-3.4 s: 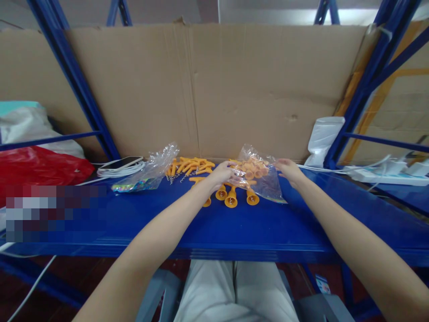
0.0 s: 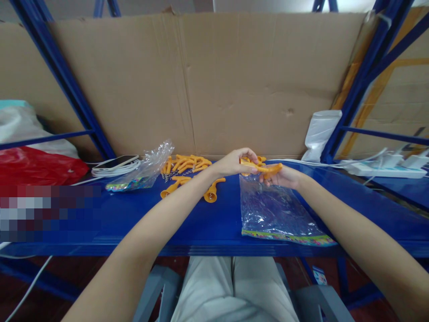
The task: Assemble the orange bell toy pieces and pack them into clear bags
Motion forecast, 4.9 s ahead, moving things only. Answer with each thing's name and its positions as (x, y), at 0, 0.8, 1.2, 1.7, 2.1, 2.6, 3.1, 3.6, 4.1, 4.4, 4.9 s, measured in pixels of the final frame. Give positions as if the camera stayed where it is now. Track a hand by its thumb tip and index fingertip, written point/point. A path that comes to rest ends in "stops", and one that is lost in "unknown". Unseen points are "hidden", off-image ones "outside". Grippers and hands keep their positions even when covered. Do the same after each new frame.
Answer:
clear plastic bag with colorful header: (276, 209) (276, 210) (277, 213) (280, 219) (273, 217) (264, 207) (258, 197) (255, 194) (253, 194) (257, 194) (257, 194)
orange bell toy with T-handle: (262, 168) (263, 169) (260, 162) (258, 169) (257, 170) (252, 167) (242, 173) (241, 184) stops
left hand: (257, 171)/(256, 162) (249, 175)/(247, 171) (248, 195)/(249, 180) (247, 184)/(248, 185) (246, 181)/(246, 181) (243, 165)/(244, 167) (236, 162)/(237, 163) (234, 162)/(236, 163) (239, 172)/(239, 164) (256, 208)/(252, 184) (261, 216)/(255, 187)
right hand: (261, 166)/(257, 171) (258, 169)/(258, 166) (252, 160)/(258, 157) (256, 159)/(256, 159) (252, 161)/(258, 156) (252, 150)/(253, 152) (239, 161)/(241, 159) (232, 159)/(237, 164) (238, 170)/(237, 166) (236, 169)/(237, 166) (233, 170)/(236, 169)

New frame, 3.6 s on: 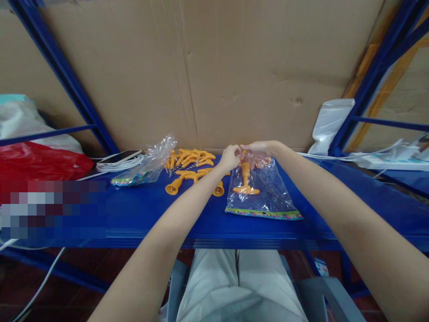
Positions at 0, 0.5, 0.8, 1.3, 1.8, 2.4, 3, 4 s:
orange bell toy with T-handle: (245, 178) (244, 181) (246, 181) (245, 181) (245, 184) (245, 195) (245, 195) (243, 192)
left hand: (239, 156)/(241, 156) (244, 165)/(244, 157) (263, 202)/(258, 177) (267, 210)/(260, 181) (269, 202)/(258, 178) (255, 185)/(252, 175) (258, 186)/(253, 174) (230, 170)/(225, 168)
right hand: (237, 153)/(241, 158) (243, 163)/(241, 159) (241, 162)/(241, 159) (238, 163)/(241, 162) (238, 166)/(240, 167) (236, 167)/(237, 169) (232, 163)/(233, 167) (254, 154)/(249, 150)

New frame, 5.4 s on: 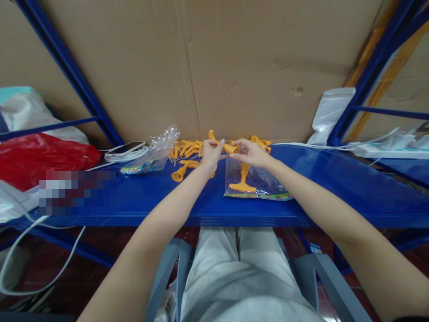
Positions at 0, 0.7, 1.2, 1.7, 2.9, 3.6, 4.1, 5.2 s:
clear plastic bag with colorful header: (255, 178) (255, 178) (254, 178) (254, 179) (259, 182) (258, 190) (248, 183) (244, 181)
orange bell toy with T-handle: (243, 179) (243, 179) (243, 179) (243, 179) (246, 185) (243, 190) (236, 183) (228, 185)
orange bell toy with T-handle: (222, 146) (244, 140) (266, 132) (263, 132) (262, 149) (262, 160) (254, 161) (254, 164)
left hand: (223, 140)/(215, 141) (230, 147)/(227, 145) (245, 151)/(245, 147) (249, 151)/(249, 150) (259, 145)/(259, 146) (257, 175)/(258, 160) (252, 154)/(246, 155) (239, 168)/(248, 153)
right hand: (229, 155)/(230, 148) (256, 128)/(258, 131) (279, 115)/(280, 121) (271, 115)/(275, 120) (255, 138)/(261, 139) (257, 144)/(262, 148) (250, 145)/(251, 148) (250, 149)/(250, 150)

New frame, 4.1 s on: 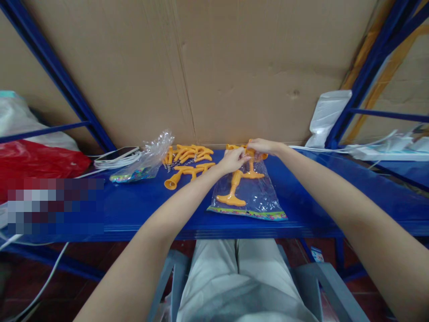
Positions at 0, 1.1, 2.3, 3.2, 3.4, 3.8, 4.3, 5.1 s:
orange bell toy with T-handle: (233, 190) (225, 192) (228, 193) (224, 192) (225, 194) (228, 195) (229, 197) (231, 198)
orange bell toy with T-handle: (251, 166) (252, 169) hidden (254, 189) (253, 190) (256, 193) (257, 194) (259, 196)
left hand: (250, 159)/(243, 160) (237, 174)/(246, 158) (239, 173)/(245, 163) (244, 192)/(246, 189) (246, 191)/(247, 189) (245, 192)/(249, 189) (244, 199)/(251, 189) (247, 202)/(252, 190)

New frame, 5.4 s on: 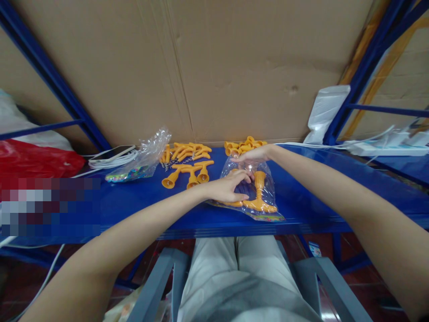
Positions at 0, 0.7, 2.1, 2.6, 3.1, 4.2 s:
orange bell toy with T-handle: hidden (203, 172) (203, 172) (203, 172) (204, 172) (248, 134)
left hand: (247, 198)/(251, 187) (234, 171)/(240, 174) (231, 185)/(238, 174) (203, 158)/(201, 158) (211, 171)/(203, 173) (228, 152)/(230, 156)
right hand: (227, 161)/(240, 174) (231, 166)/(235, 167) (230, 154)/(237, 156) (230, 149)/(237, 156) (233, 148)/(239, 153) (253, 122)/(253, 125)

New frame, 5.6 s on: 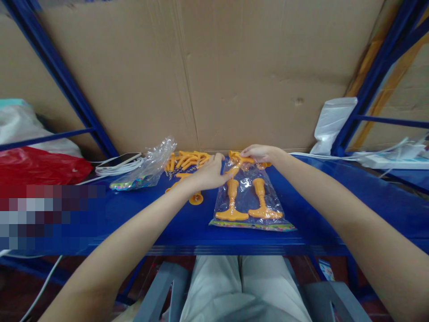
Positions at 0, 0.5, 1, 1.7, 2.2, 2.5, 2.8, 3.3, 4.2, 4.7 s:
clear plastic bag with colorful header: (249, 197) (249, 194) (248, 193) (249, 197) (242, 203) (241, 204) (239, 205) stops
orange bell toy with T-handle: (232, 202) (233, 201) (233, 201) (233, 204) (227, 206) (226, 207) (224, 207) (223, 207) (220, 209) (218, 210)
orange bell toy with T-handle: (262, 200) (262, 200) (262, 200) (261, 201) (257, 207) (256, 207) (253, 208) (252, 209) stops
orange bell toy with T-handle: (237, 167) (237, 167) (236, 168) (233, 171) (230, 177) (228, 179) (226, 182) (225, 185) (230, 186) (229, 188)
left hand: (232, 174)/(226, 163) (235, 199)/(227, 178) (234, 200)/(224, 174) (226, 171)/(226, 169) (228, 171)/(228, 169) (229, 172)/(230, 169) (227, 171)/(232, 170) (226, 169)/(230, 168) (237, 193)/(233, 168) (236, 189)/(237, 184)
right hand: (240, 157)/(238, 159) (241, 159)/(238, 161) (237, 159)/(236, 161) (234, 161)/(234, 161) (235, 165)/(235, 162) (233, 168)/(236, 165) (234, 169)/(237, 167) (233, 173)/(234, 171) (235, 164)/(239, 166) (238, 175)/(238, 176)

